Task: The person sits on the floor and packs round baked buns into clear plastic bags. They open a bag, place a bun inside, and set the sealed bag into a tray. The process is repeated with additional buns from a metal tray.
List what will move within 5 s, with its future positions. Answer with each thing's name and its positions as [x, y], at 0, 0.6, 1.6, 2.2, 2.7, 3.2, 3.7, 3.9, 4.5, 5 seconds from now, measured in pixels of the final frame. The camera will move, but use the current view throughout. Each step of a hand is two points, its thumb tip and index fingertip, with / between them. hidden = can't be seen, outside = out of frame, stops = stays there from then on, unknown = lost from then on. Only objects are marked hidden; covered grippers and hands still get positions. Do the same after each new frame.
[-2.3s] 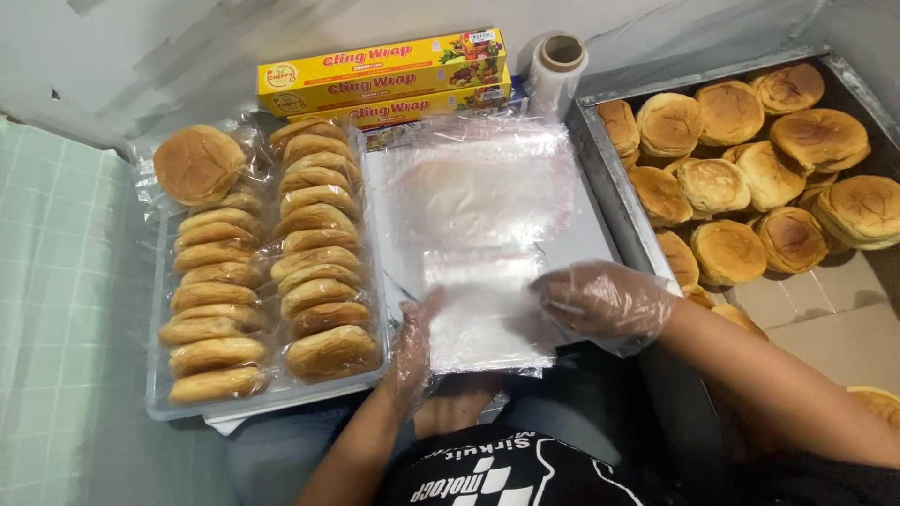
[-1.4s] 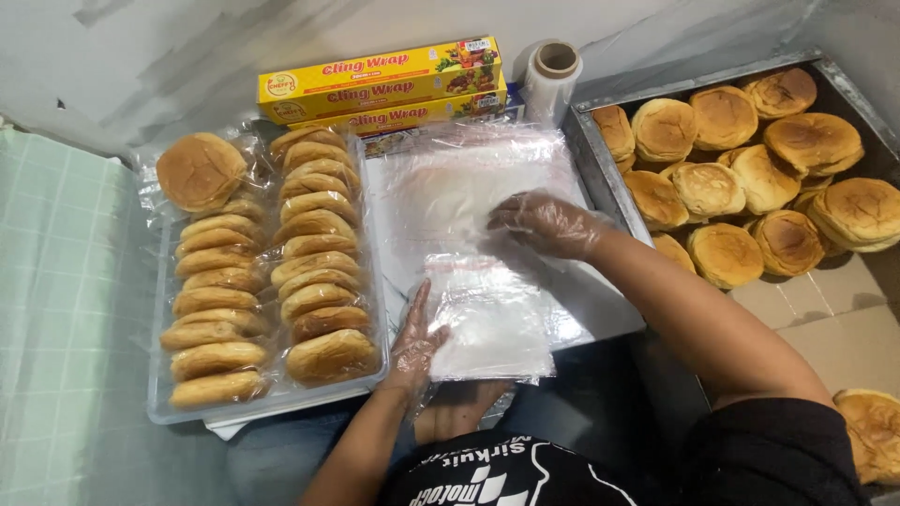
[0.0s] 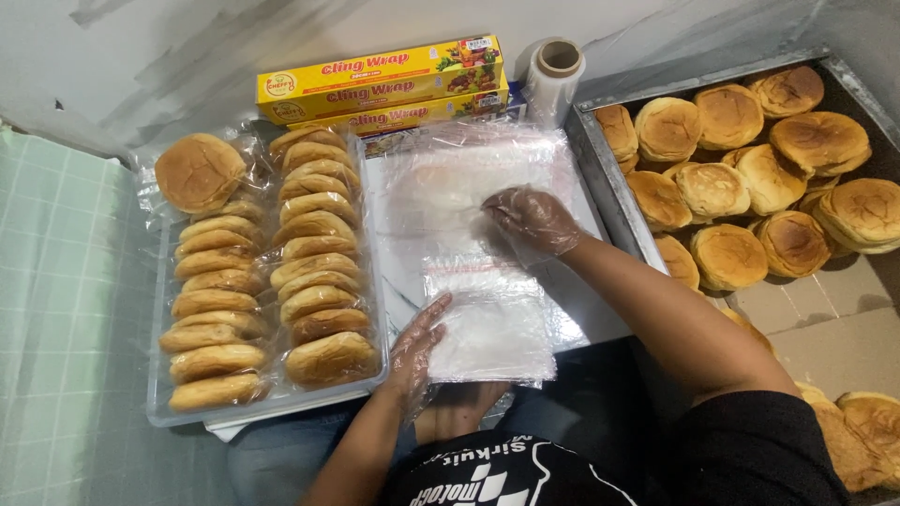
clear plastic bag: [471, 200] [487, 320] hidden hidden hidden hidden hidden hidden hidden hidden
clear plastic bag: hidden hidden hidden hidden [473, 202] [471, 199] [466, 200] [472, 222] [483, 321] hidden
left hand: [439, 324]/[441, 296] [425, 310]/[440, 294] [446, 333]/[446, 293] [444, 325]/[442, 299] [438, 328]/[434, 285] [436, 324]/[440, 291] [438, 329]/[439, 292] [428, 318]/[440, 293] [447, 321]/[444, 291] [447, 327]/[425, 283]
right hand: [507, 201]/[497, 193] [555, 343]/[537, 346] [548, 323]/[528, 317] [540, 328]/[520, 317] [516, 236]/[498, 227] [493, 238]/[486, 229] [497, 196]/[493, 190] [520, 219]/[510, 213] [513, 383]/[487, 333] [502, 246]/[485, 247]

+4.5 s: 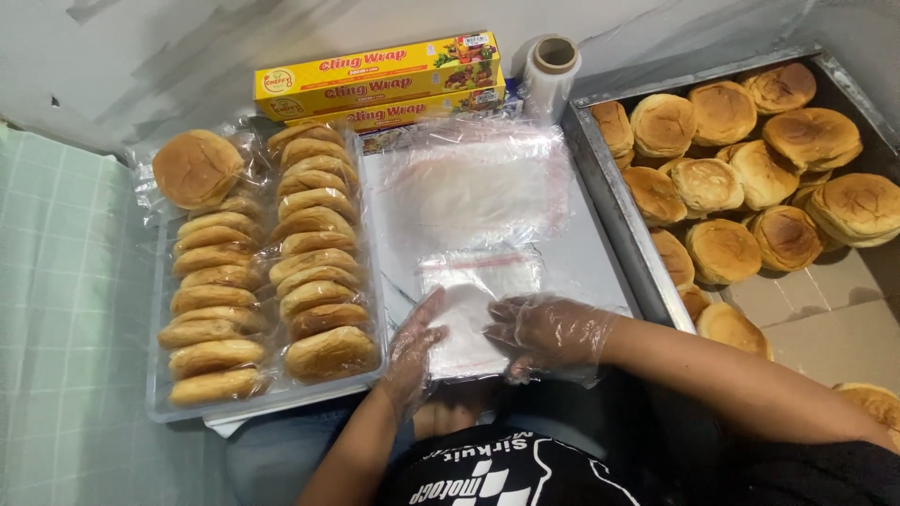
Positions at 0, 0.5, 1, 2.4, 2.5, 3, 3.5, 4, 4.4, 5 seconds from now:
clear plastic bag: hidden [470, 197] [468, 197] [465, 198] [465, 200] [472, 287] [482, 311] [482, 314] hidden hidden
left hand: [444, 316]/[441, 287] [444, 322]/[422, 280] [443, 320]/[445, 287] [440, 325]/[444, 289] [441, 324]/[444, 289] [431, 311]/[446, 289] [445, 312]/[448, 289] [447, 327]/[445, 291] [447, 328]/[441, 291] [444, 329]/[432, 282]
right hand: [510, 377]/[484, 328] [498, 241]/[481, 242] [495, 217]/[493, 227] [517, 206]/[513, 199] [522, 209]/[517, 201] [506, 279]/[499, 280] [506, 354]/[481, 348] [521, 357]/[492, 331] [512, 232]/[496, 229] [529, 204]/[517, 199]

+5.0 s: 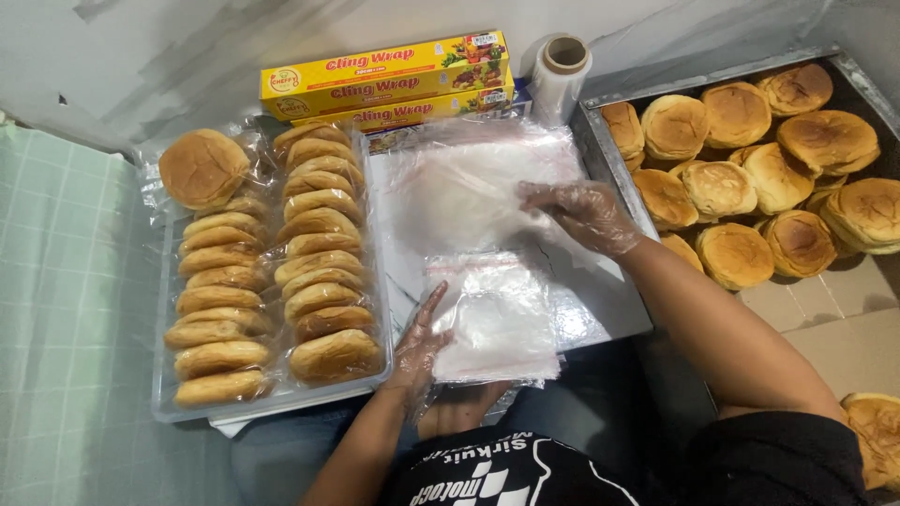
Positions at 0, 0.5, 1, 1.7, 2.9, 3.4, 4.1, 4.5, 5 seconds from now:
clear plastic bag: [475, 201] [485, 300] [489, 304] [515, 196] [520, 253] [493, 318] [490, 317] hidden hidden
left hand: [447, 333]/[435, 284] [447, 327]/[423, 293] [441, 331]/[435, 310] [442, 326]/[427, 287] [447, 329]/[444, 292] [409, 305]/[451, 294] [453, 331]/[434, 286] [457, 331]/[406, 276] [451, 322]/[411, 274]
right hand: [535, 207]/[523, 202] [549, 264]/[526, 268] [556, 291]/[545, 302] [589, 188]/[591, 185] [560, 228]/[553, 222] [513, 304]/[520, 301] [531, 289]/[520, 298] [542, 229]/[527, 216] [538, 209]/[532, 201]

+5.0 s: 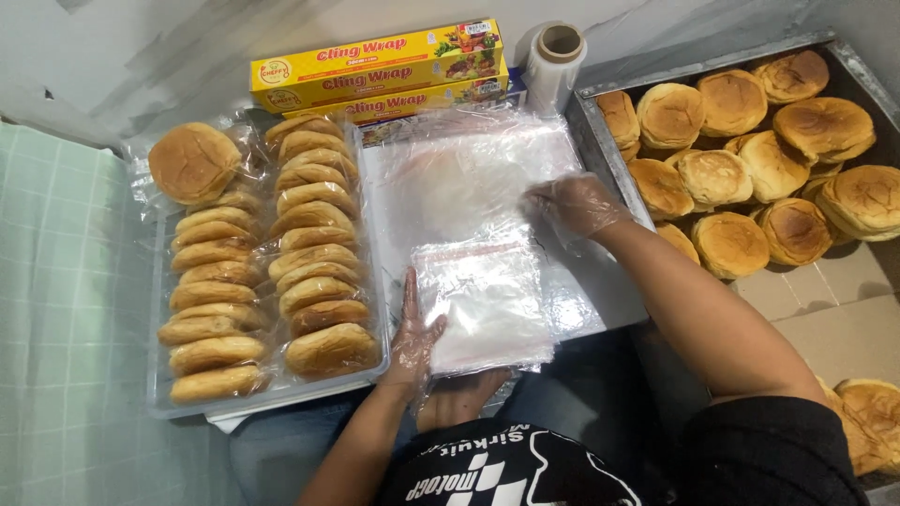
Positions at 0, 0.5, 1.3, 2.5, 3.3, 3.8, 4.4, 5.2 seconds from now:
stack of clear plastic bags: [484, 309] [485, 315] [485, 312] [483, 312] [485, 311] [485, 312] [493, 309] [499, 252]
clear plastic bag: [475, 191] [483, 253] hidden hidden hidden hidden hidden hidden
clear plastic bag: hidden hidden [473, 188] [481, 308] hidden hidden hidden hidden
clear plastic bag: hidden hidden hidden hidden [469, 189] [469, 203] [489, 294] hidden
left hand: [447, 315]/[406, 268] [434, 308]/[430, 281] [446, 323]/[413, 274] [401, 297]/[436, 281] [437, 315]/[410, 270] [405, 299]/[440, 282] [440, 320]/[421, 278] [466, 268]/[429, 246]
right hand: [533, 200]/[526, 193] [558, 214]/[544, 186] [514, 209]/[506, 196] [545, 319]/[531, 315] [503, 207]/[508, 202] [526, 212]/[520, 214] [544, 271]/[559, 269] [514, 244]/[528, 210]

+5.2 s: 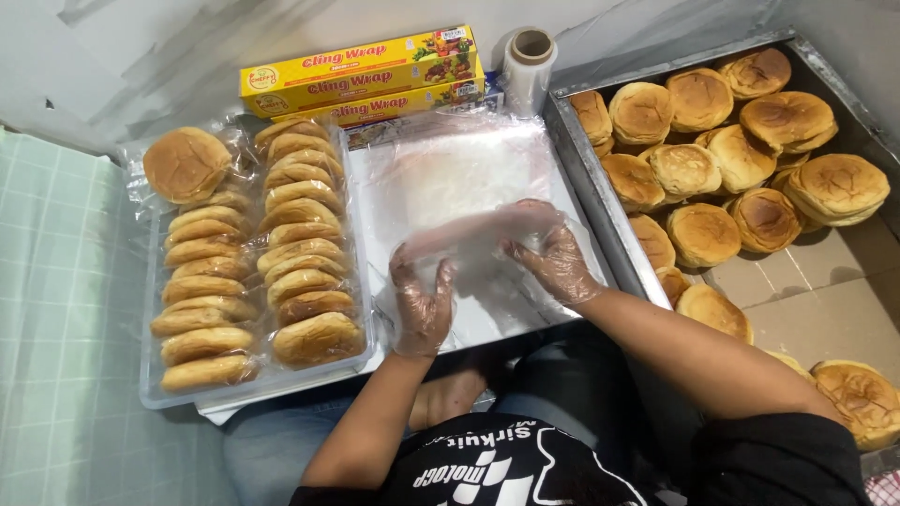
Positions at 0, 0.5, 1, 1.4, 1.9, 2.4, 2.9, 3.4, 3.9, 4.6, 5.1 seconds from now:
stack of clear plastic bags: [478, 246] [477, 243] [471, 241] [464, 247] [473, 299] [472, 307] [476, 311] [474, 307] stops
clear plastic bag: hidden hidden hidden hidden hidden hidden hidden [456, 190] [453, 193] [449, 198] [466, 303]
left hand: [448, 262]/[412, 242] [451, 256]/[417, 237] [445, 264]/[415, 245] [441, 283]/[434, 272] [428, 303]/[402, 259] [439, 310]/[402, 264] [436, 310]/[434, 268] [434, 307]/[431, 270] [432, 309]/[430, 277] [428, 300]/[429, 274] [419, 287]/[436, 273]
right hand: [491, 237]/[504, 205] [496, 255]/[509, 215] [496, 255]/[501, 226] [508, 268]/[504, 236] [503, 203]/[501, 195] [484, 229]/[473, 218] [484, 218]/[468, 207] [474, 195]/[473, 191] [476, 222]/[453, 226] [481, 181]/[470, 163] [508, 318]/[480, 320]

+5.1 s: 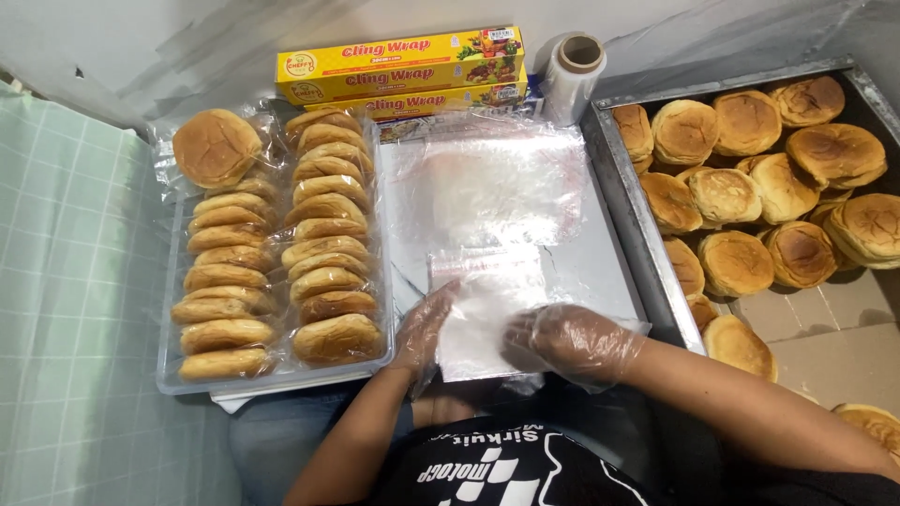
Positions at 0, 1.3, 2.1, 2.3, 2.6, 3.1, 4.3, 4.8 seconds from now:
left hand: [443, 291]/[459, 276] [437, 299]/[451, 278] [449, 302]/[447, 273] [446, 302]/[439, 267] [452, 313]/[422, 259] [435, 285]/[453, 266] [443, 294]/[456, 278] [453, 311]/[453, 276]
right hand: [535, 334]/[502, 331] [525, 224]/[515, 216] [511, 238]/[507, 219] [493, 210]/[489, 194] [489, 196]/[487, 187] [527, 228]/[519, 220] [527, 317]/[516, 314] [498, 241]/[510, 231]

